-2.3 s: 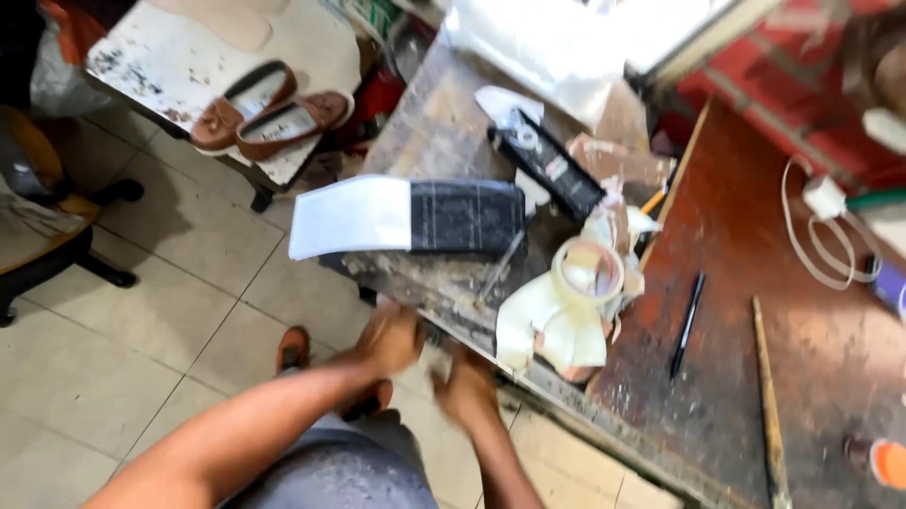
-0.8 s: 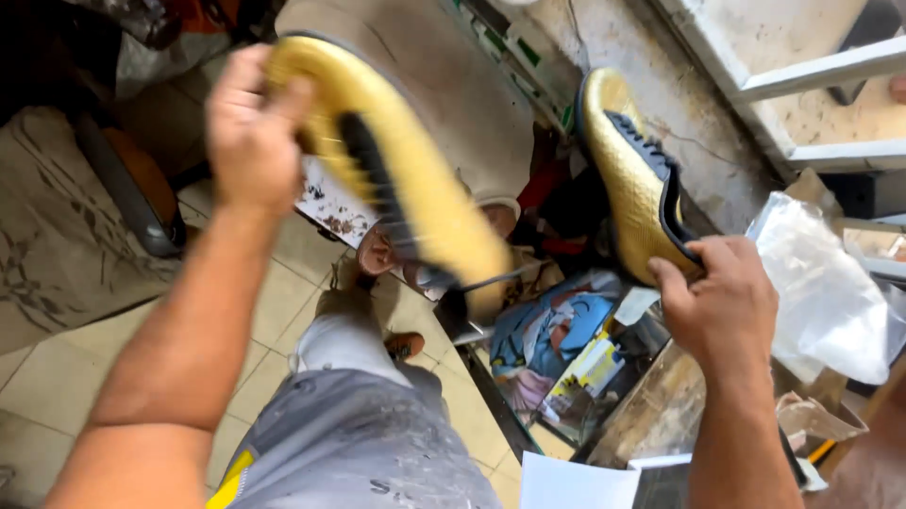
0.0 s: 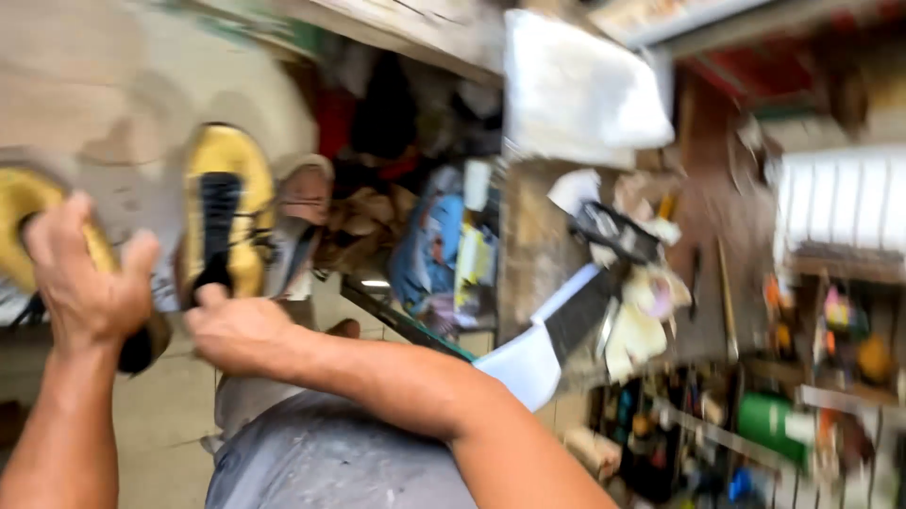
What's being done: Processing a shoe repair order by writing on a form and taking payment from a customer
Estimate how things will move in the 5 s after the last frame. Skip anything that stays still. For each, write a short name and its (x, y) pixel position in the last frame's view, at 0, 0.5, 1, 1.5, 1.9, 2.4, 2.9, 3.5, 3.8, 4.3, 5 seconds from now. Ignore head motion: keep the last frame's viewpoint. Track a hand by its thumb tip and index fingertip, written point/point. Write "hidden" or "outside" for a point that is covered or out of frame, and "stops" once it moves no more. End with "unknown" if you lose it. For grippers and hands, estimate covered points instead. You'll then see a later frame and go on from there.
gold sneaker with black laces: (226, 215) (236, 230) (234, 249) stops
white receipt book: (545, 342) (545, 342) (545, 342) (545, 342) (545, 342) (553, 340) (523, 321) (509, 317) (527, 326) (531, 323) (527, 330)
black carbon paper sheet: (583, 308) (583, 308) (583, 308) (583, 308) (582, 319) (716, 315) (749, 329) (759, 341) (743, 338) (610, 322) (582, 306)
clear ballpoint pen with black cap: (614, 330) (614, 330) (614, 330) (692, 355) (630, 277) (723, 302) (818, 327) (831, 336) (818, 323) (664, 271) (621, 264)
left hand: (141, 239)/(78, 198) (257, 292)/(221, 229) (248, 281)/(225, 309) (449, 396)/(432, 372) (485, 383)/(479, 348) (594, 381)/(600, 355) (592, 347)/(594, 325) (582, 343)/(578, 319) (591, 341)/(571, 343) (556, 377)/(542, 392) (555, 375)/(546, 376)
right hand: (205, 341)/(206, 331) (474, 167)/(510, 105) (615, 388)/(617, 390) (651, 365)/(655, 370) (609, 314)/(617, 285) (742, 309)/(751, 301) (767, 321)/(782, 324) (778, 331)/(785, 327) (766, 324)/(776, 318) (637, 298)/(643, 296) (600, 285)/(609, 283)

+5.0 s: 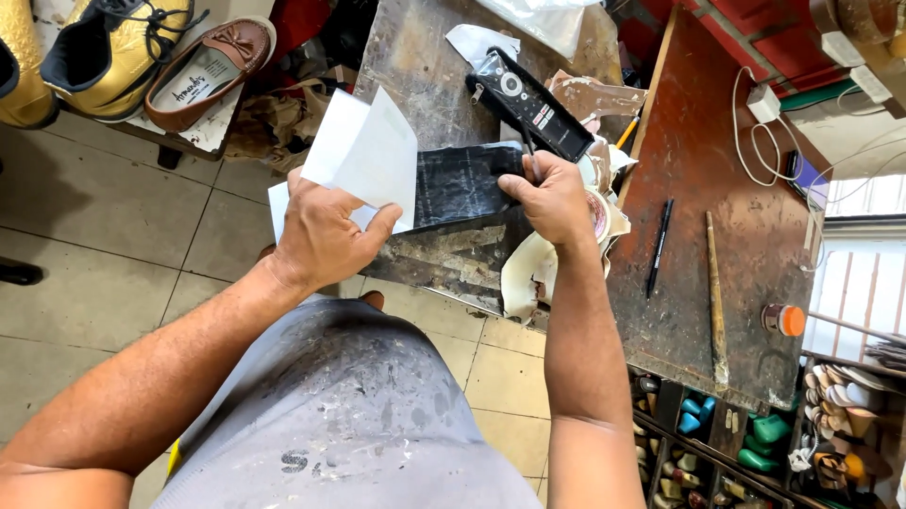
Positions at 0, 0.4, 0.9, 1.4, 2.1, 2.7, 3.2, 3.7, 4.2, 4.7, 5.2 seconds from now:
white receipt book: (396, 198) (395, 195) (389, 196) (383, 201) (402, 202) (404, 200) (392, 200) (386, 206) (379, 205) stops
clear ballpoint pen with black cap: (532, 156) (539, 218) (549, 321) (459, 303) (482, 250) (513, 250) (485, 289) (492, 294) (530, 198) (524, 195) (522, 201)
left hand: (385, 215)/(376, 216) (403, 212)/(379, 218) (440, 261)/(449, 212) (430, 272)/(457, 212) (428, 272)/(453, 216) (448, 243)/(457, 218) (434, 277)/(462, 216) (417, 281)/(451, 221) (404, 278)/(444, 195) (405, 279)/(442, 199) (404, 279)/(440, 203)
right hand: (503, 179)/(514, 177) (575, 176)/(551, 180) (523, 263)/(520, 250) (454, 267)/(463, 251) (467, 237)/(473, 230) (489, 253)/(490, 259) (478, 253)/(479, 254) (490, 247)/(489, 247) (482, 176)/(476, 176) (476, 183)/(480, 178) (475, 181)/(480, 180)

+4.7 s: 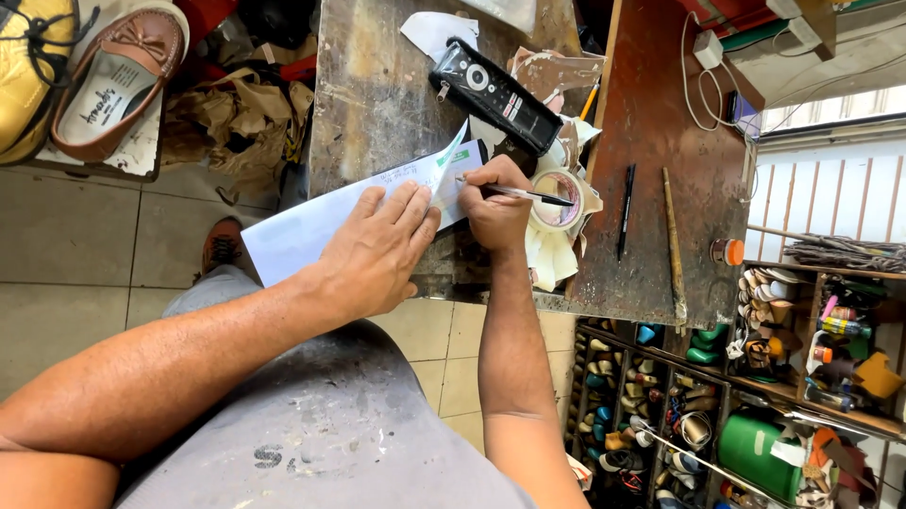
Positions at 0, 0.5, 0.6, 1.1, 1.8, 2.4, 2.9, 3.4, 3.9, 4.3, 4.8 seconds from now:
left hand: (413, 293)/(439, 209) (412, 293)/(438, 214) (411, 290)/(437, 215) (424, 249)/(435, 211) (415, 267)/(431, 206) (423, 258)/(430, 215) (434, 282)/(431, 212) (423, 279)/(433, 197) (410, 274)/(432, 201) (432, 266)/(434, 209) (422, 269)/(426, 199)
right hand: (466, 183)/(472, 179) (467, 182)/(473, 183) (468, 182)/(475, 184) (477, 178)/(484, 189) (471, 176)/(479, 180) (473, 170)/(480, 186) (470, 164)/(479, 188) (473, 179)/(480, 185) (475, 180)/(482, 181) (478, 169)/(484, 186) (474, 177)/(483, 183)

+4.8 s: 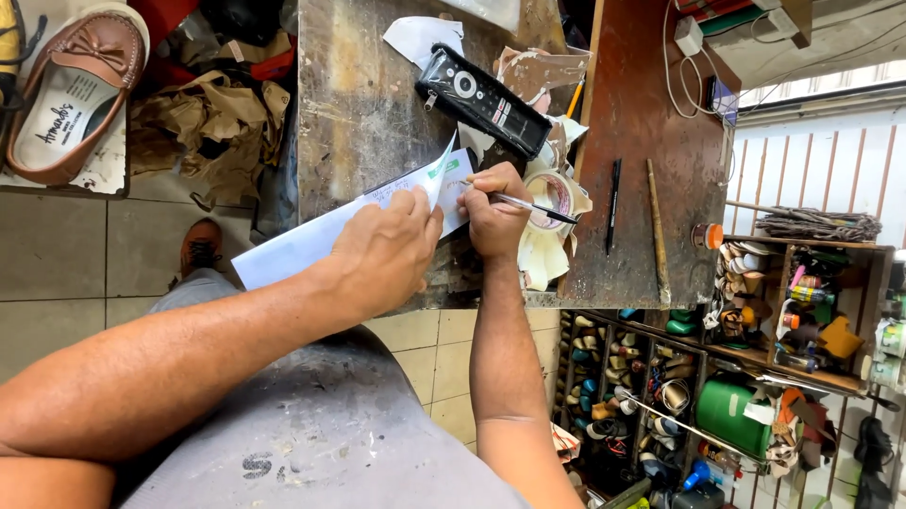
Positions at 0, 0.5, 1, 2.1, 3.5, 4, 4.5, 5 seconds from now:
white receipt book: (354, 222) (354, 221) (377, 228) (376, 223) (396, 230) (398, 240) (380, 238) (376, 234)
clear ballpoint pen with black cap: (521, 204) (518, 205) (467, 293) (455, 284) (462, 241) (463, 265) (473, 280) (473, 283)
left hand: (423, 283)/(424, 213) (413, 259)/(431, 204) (352, 363)/(349, 286) (401, 269)/(388, 247) (418, 275)/(400, 248) (426, 298)/(407, 229) (408, 304)/(398, 247) (405, 308)/(398, 234)
right hand: (470, 184)/(479, 191) (472, 188)/(478, 188) (425, 254)/(420, 236) (432, 248)/(441, 241) (436, 241)/(448, 232) (440, 255)/(452, 247) (453, 248)/(474, 241) (448, 253)/(476, 230)

